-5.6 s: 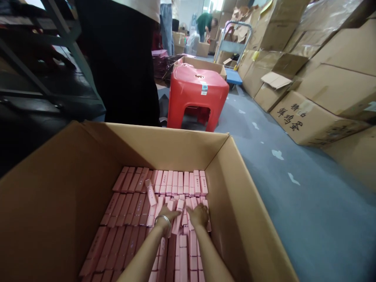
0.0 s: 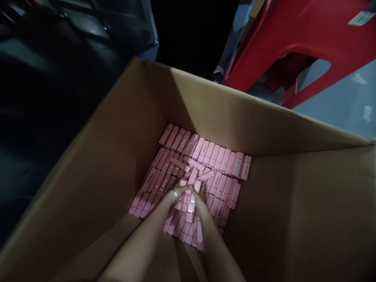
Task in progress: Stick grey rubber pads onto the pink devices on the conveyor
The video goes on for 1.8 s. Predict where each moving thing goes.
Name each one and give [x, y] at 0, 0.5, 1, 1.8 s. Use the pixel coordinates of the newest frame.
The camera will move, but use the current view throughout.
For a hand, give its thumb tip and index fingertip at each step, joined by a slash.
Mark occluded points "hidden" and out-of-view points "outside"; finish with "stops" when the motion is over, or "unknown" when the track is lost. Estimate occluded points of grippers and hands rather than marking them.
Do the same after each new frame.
second bunch of pink plastic bars: [189, 197] outside hidden hidden
left hand: [194, 185]/[191, 181] outside unknown

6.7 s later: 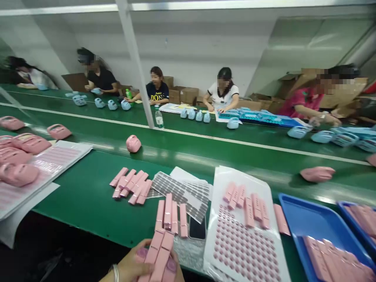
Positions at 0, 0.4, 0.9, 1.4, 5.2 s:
third bunch of pink plastic bars: [156, 257] [118, 220] [120, 203] [126, 206] [121, 188]
left hand: [152, 268]/[158, 246] [122, 211]/[125, 212] [123, 200]/[122, 193] [116, 207]/[119, 197] [159, 196]/[162, 194]
right hand: [145, 267]/[155, 236] [119, 223]/[130, 210] [119, 205]/[131, 197] [127, 213]/[147, 199] [167, 204]/[193, 205]

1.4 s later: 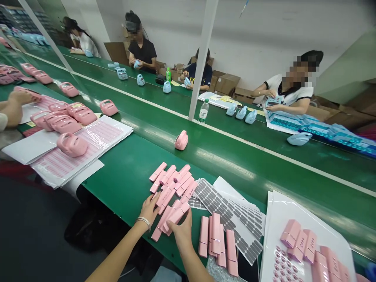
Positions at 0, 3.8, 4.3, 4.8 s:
third bunch of pink plastic bars: [170, 213] [185, 209] stops
pink rounded device: hidden [233, 269] [233, 264] [232, 260]
grey rubber pad: hidden outside outside [260, 270]
left hand: [156, 206]/[158, 194] [240, 242]/[234, 233] unknown
right hand: [171, 221]/[188, 207] outside outside outside

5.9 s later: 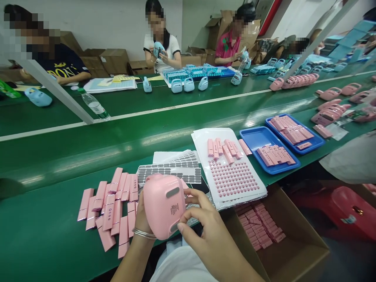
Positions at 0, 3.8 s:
left hand: [155, 190]/[162, 183] [308, 220]/[293, 214]
right hand: [181, 225]/[180, 233] outside

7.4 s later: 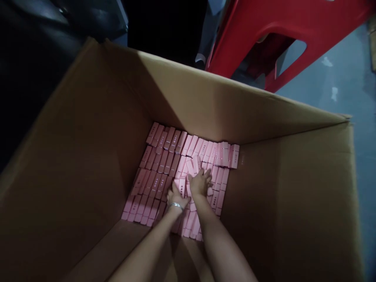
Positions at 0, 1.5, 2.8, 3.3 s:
fourth bunch of pink plastic bars: [184, 185] [187, 223] [177, 220] hidden
left hand: [188, 199]/[172, 183] [178, 221]/[170, 197] [176, 220]/[178, 203] unknown

